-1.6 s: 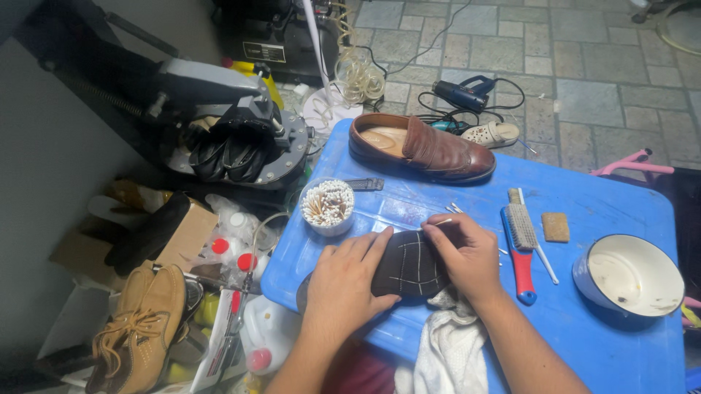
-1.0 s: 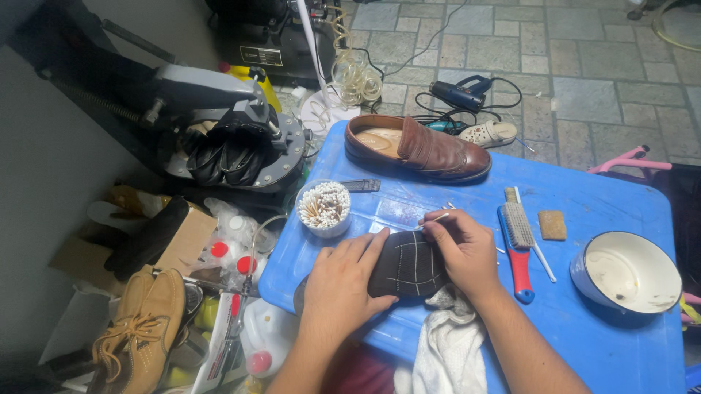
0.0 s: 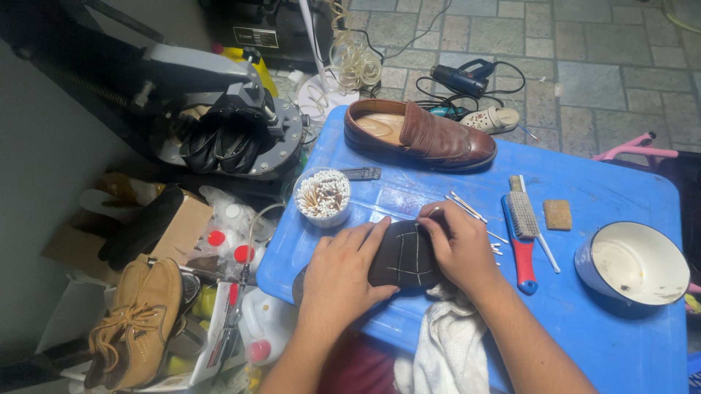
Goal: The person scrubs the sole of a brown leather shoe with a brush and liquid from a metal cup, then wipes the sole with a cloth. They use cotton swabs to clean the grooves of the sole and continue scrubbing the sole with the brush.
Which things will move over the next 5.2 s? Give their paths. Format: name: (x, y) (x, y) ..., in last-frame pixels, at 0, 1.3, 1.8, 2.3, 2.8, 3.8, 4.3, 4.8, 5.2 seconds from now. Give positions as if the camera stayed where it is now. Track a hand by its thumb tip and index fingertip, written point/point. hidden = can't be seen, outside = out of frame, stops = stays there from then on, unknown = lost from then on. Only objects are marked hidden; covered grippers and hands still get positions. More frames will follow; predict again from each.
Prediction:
brown leather shoe with black sole: (380, 259) (380, 263) (380, 262) (378, 261) (381, 262) (386, 259) (380, 247) (365, 261) (367, 260)
cotton swab: (430, 214) (434, 235) (429, 259) (424, 268) (487, 256) (491, 187) stops
cotton swab: hidden hidden hidden hidden hidden hidden (482, 243) (458, 225) (439, 216)
left hand: (394, 296)/(384, 217) (394, 299)/(385, 220) (393, 297)/(386, 218) (390, 299)/(383, 219) (392, 298)/(383, 219) (397, 296)/(388, 219) (385, 287)/(370, 209) (383, 295)/(371, 216) (385, 297)/(371, 217)
right hand: (425, 220)/(426, 215) (430, 241)/(428, 238) (428, 263)/(423, 259) (426, 276)/(420, 272) (489, 257)/(490, 256) (489, 252)/(491, 243) (494, 252)/(497, 242) (452, 224)/(462, 225) (432, 216)/(439, 216)

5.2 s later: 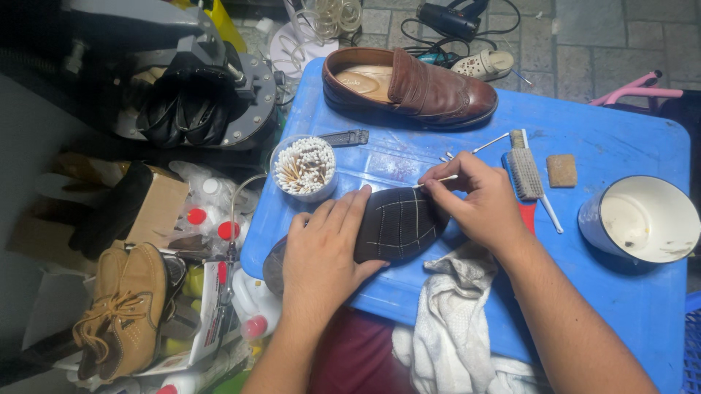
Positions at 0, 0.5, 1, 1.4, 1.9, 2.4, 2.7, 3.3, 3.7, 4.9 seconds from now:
cotton swab: (437, 182) (429, 185) (423, 194) (425, 200) (423, 222) (420, 235) (420, 239) (432, 246) (464, 161) (464, 161)
right hand: (430, 182)/(437, 181) (422, 188)/(431, 181) (428, 198)/(433, 191) (431, 199)/(433, 193) (432, 221)/(432, 216) (431, 235)/(426, 227) (435, 241)/(423, 228) (444, 235)/(445, 231) (492, 162)/(499, 137) (445, 193)/(445, 184)

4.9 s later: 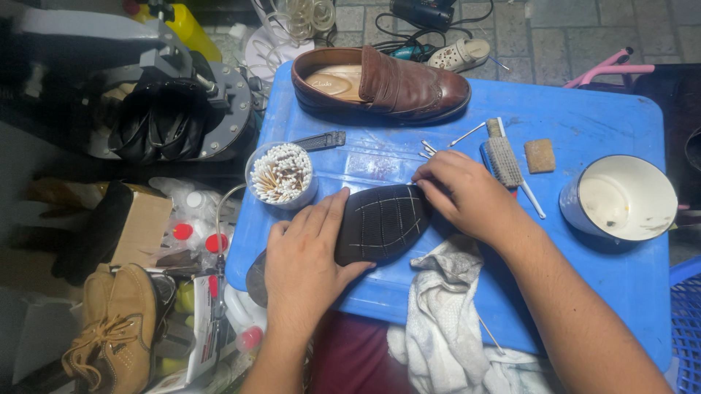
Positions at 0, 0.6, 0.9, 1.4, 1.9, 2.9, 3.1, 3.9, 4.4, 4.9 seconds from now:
cotton swab: (417, 183) (414, 186) (415, 194) (416, 208) (417, 221) (453, 133) stops
cotton swab: hidden hidden hidden hidden hidden (448, 208) (446, 209) (365, 211) (366, 208) (382, 203)
right hand: (422, 187)/(421, 178) (426, 195)/(416, 183) (433, 202)/(419, 188) (435, 216)/(419, 199) (439, 236)/(423, 220) (465, 217)/(464, 207) (462, 219)/(466, 205) (367, 219)/(368, 207) (369, 213)/(373, 203) (388, 206)/(388, 195)

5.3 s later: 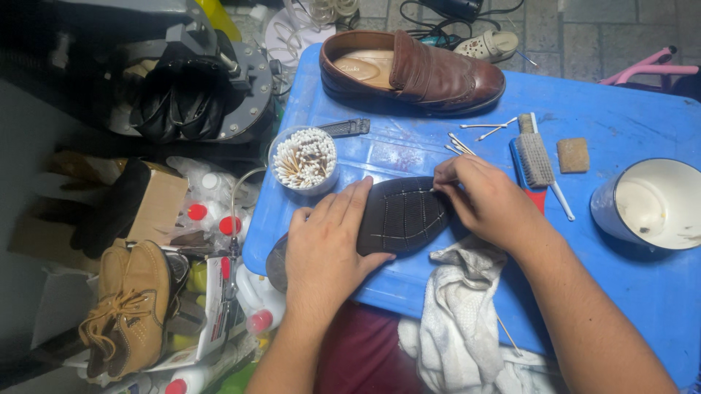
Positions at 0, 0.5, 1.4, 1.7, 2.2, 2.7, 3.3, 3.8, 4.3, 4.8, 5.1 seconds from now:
cotton swab: (439, 186) (470, 177) (491, 150) stops
cotton swab: hidden hidden (490, 175) (480, 176) (384, 229) (394, 233) (405, 236) (437, 220) (450, 210) (474, 201) (461, 194)
left hand: (390, 264)/(364, 177) (389, 263)/(364, 177) (391, 259)/(365, 174) (388, 260)/(365, 174) (388, 259)/(362, 173) (374, 253)/(363, 173) (390, 261)/(363, 175) stops
right hand: (443, 190)/(445, 180) (468, 179)/(473, 170) (507, 190)/(508, 180) (489, 189)/(496, 174) (402, 241)/(400, 223) (384, 252)/(377, 233) (414, 250)/(420, 237) (445, 229)/(447, 215) (455, 217)/(462, 208) (471, 210)/(476, 202) (468, 200)/(472, 193)

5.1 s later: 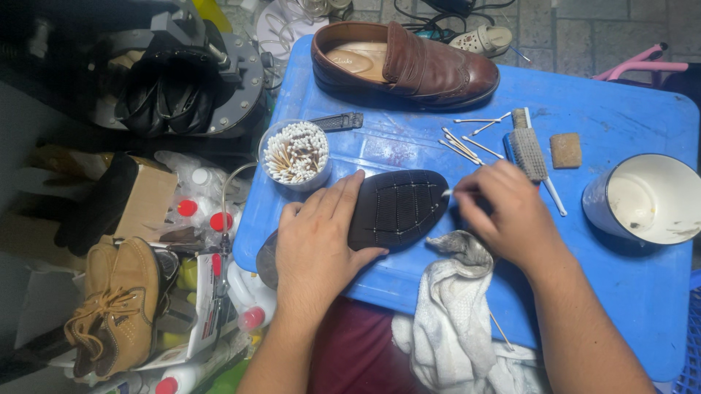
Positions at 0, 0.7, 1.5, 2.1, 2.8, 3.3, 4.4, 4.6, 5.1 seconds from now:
brown leather shoe with black sole: (354, 221) (355, 226) (361, 225) (360, 224) (354, 151) (396, 210) (351, 209) (335, 215) (388, 200)
red and blue scrub brush: (526, 156) (526, 156) (526, 156) (526, 156) (526, 156) (526, 156) (526, 156) (526, 156) (533, 172)
stained white cloth: (453, 310) (482, 276) (447, 287) (445, 285) (451, 318) (451, 318) (451, 318) (422, 321) (451, 295)
cotton swab: (453, 192) (473, 182) (473, 182) (473, 182) (473, 182) hidden hidden hidden hidden
left hand: (381, 260)/(356, 170) (383, 262)/(359, 178) (387, 260)/(362, 177) (384, 263)/(339, 166) (405, 199)/(277, 114) (385, 254)/(345, 208) (357, 263)/(348, 194) (347, 258)/(325, 194) (412, 229)/(383, 179)
right hand: (461, 198)/(465, 191) (531, 198)/(528, 198) (430, 239)/(426, 181) (411, 234)/(421, 165) (431, 292)/(443, 218) (513, 219)/(488, 174) (414, 229)/(451, 177) (396, 276)/(407, 234) (513, 195)/(534, 187)

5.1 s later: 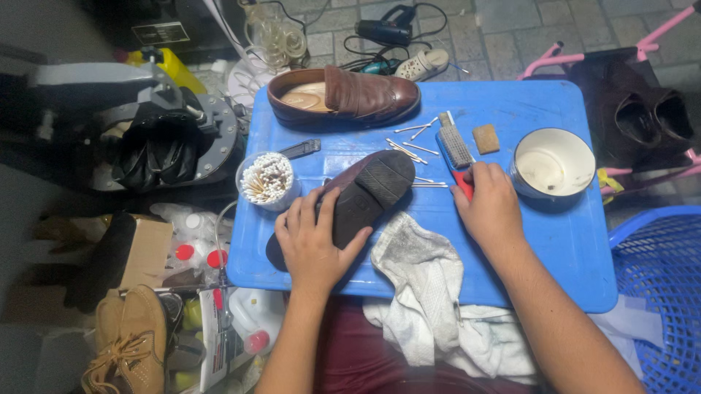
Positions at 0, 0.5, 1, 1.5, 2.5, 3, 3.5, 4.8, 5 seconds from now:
red and blue scrub brush: (459, 164) (572, 141) (572, 154) (588, 151) (408, 187) (390, 201) (413, 206) (419, 210) (421, 203)
right hand: (455, 188)/(470, 178) (575, 151)/(587, 139) (560, 164)/(584, 150) (578, 174)/(602, 150) (412, 204)/(419, 173) (405, 220)/(411, 193) (416, 219)/(421, 193) (424, 224)/(432, 199) (425, 221)/(434, 199)

